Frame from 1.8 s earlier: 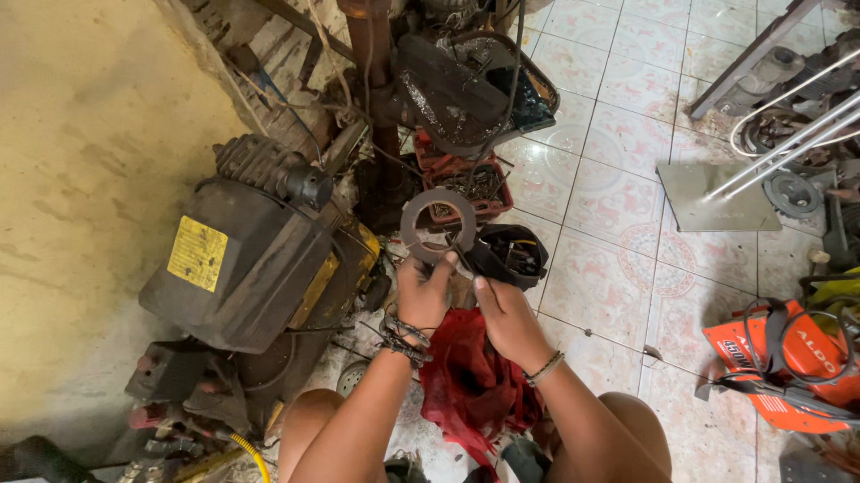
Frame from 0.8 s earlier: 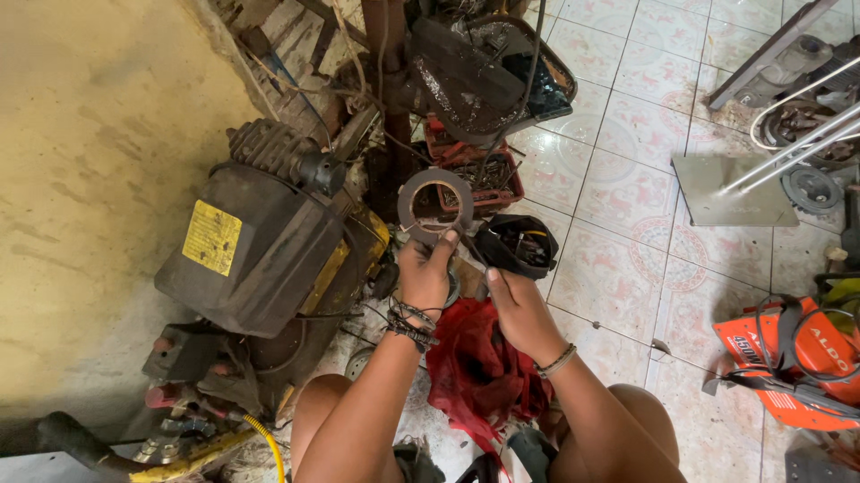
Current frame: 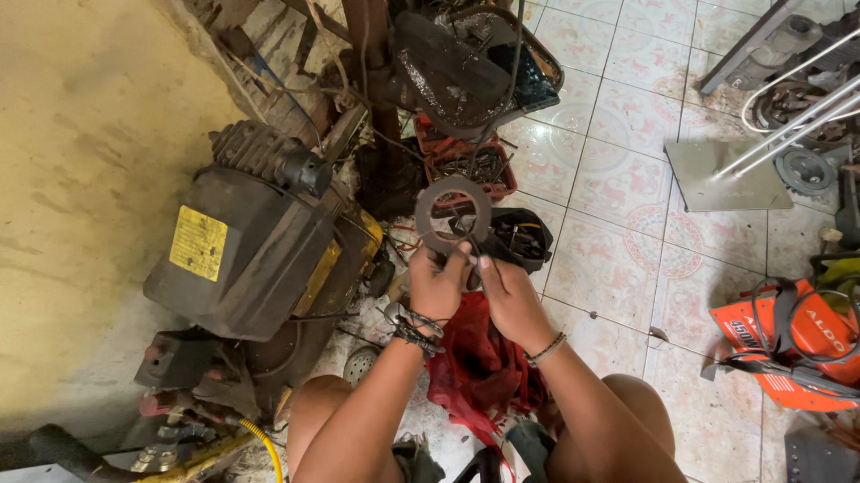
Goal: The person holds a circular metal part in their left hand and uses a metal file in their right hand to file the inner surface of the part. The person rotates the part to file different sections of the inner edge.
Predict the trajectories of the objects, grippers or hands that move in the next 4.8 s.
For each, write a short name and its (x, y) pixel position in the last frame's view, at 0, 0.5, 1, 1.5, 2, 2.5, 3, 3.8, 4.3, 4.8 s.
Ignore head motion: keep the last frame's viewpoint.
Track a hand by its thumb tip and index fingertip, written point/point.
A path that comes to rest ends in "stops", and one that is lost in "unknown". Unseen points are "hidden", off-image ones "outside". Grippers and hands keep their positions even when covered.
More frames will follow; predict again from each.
flat dark metal ring: (453, 215) (453, 215) (471, 225) (465, 219) (408, 197) (433, 203) (455, 214) (464, 219) (468, 220) (446, 212)
left hand: (460, 246)/(466, 253) (461, 248)/(464, 253) (474, 258)/(478, 260) (470, 251)/(473, 252) (424, 224)/(432, 239) (444, 232)/(453, 239) (464, 246)/(467, 248) (471, 249)/(474, 251) (471, 249)/(477, 259) (456, 245)/(458, 247)

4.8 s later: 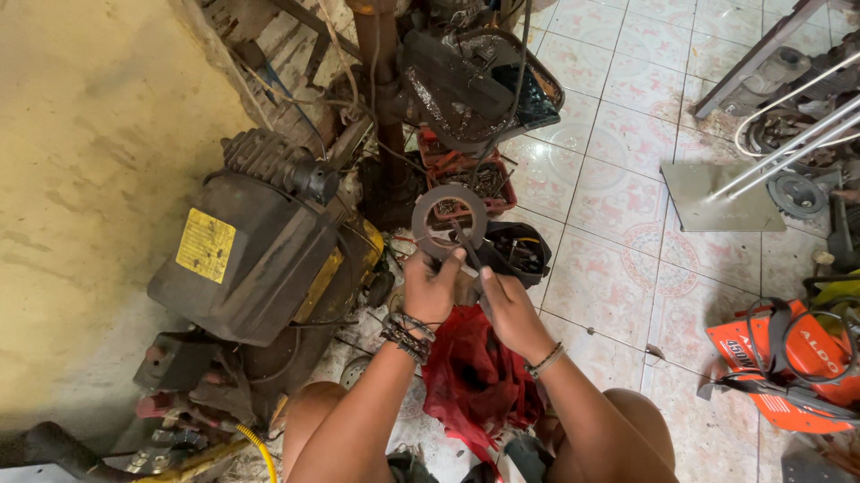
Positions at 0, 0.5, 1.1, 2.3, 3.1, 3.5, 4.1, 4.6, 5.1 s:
flat dark metal ring: (449, 221) (458, 226) (409, 204) (499, 249) (492, 245) (478, 239) (468, 234) stops
thin flat metal file blade: (478, 266) (481, 259) (494, 262) (548, 279) (540, 287) (528, 257) (493, 269) stops
left hand: (458, 254)/(460, 256) (464, 257)/(469, 264) (421, 234)/(427, 250) (503, 280)/(504, 264) (506, 277)/(505, 282) (488, 271)/(487, 269) (482, 262)/(483, 259) (478, 260)/(477, 258) (474, 259)/(475, 257)
right hand: (489, 263)/(487, 309) (488, 264)/(485, 306) (509, 272)/(489, 299) (534, 254)/(521, 255) (532, 260)/(519, 273) (519, 262)/(505, 273) (499, 277)/(486, 275) (500, 276)/(485, 279) (497, 281)/(486, 289)

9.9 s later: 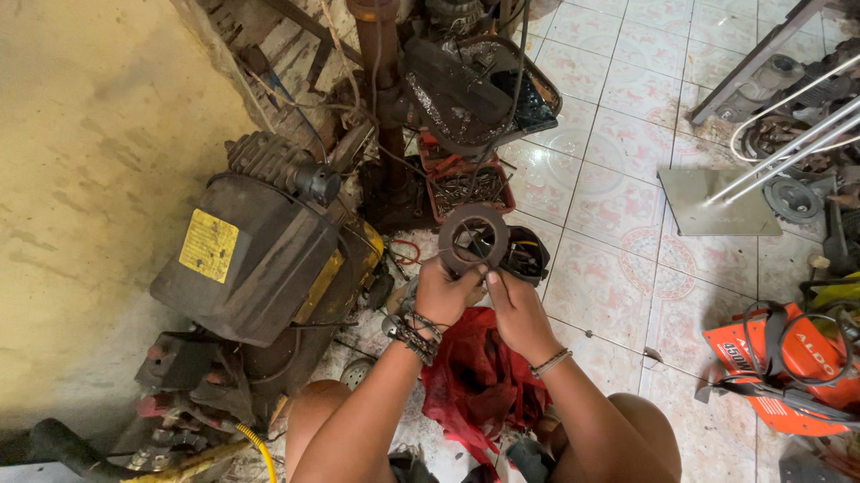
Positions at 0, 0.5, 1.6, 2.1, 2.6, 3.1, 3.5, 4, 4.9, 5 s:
flat dark metal ring: (473, 239) (456, 231) (378, 242) (381, 240) (388, 237) (387, 245) (394, 246) (397, 245) stops
thin flat metal file blade: (489, 270) (483, 272) (421, 273) (426, 271) (430, 275) (423, 281) (420, 280) (424, 281) stops
left hand: (479, 263)/(481, 262) (469, 257)/(465, 251) (396, 269)/(396, 273) (399, 273)/(398, 275) (403, 269)/(402, 266) (401, 275)/(398, 269) (408, 275)/(405, 271) (409, 272)/(408, 267) (408, 271)/(408, 268) (415, 270)/(417, 269)
right hand: (498, 274)/(486, 296) (488, 276)/(487, 304) (433, 282)/(422, 302) (438, 281)/(422, 292) (442, 284)/(429, 302) (435, 288)/(428, 312) (428, 288)/(427, 312) (433, 286)/(431, 314) stops

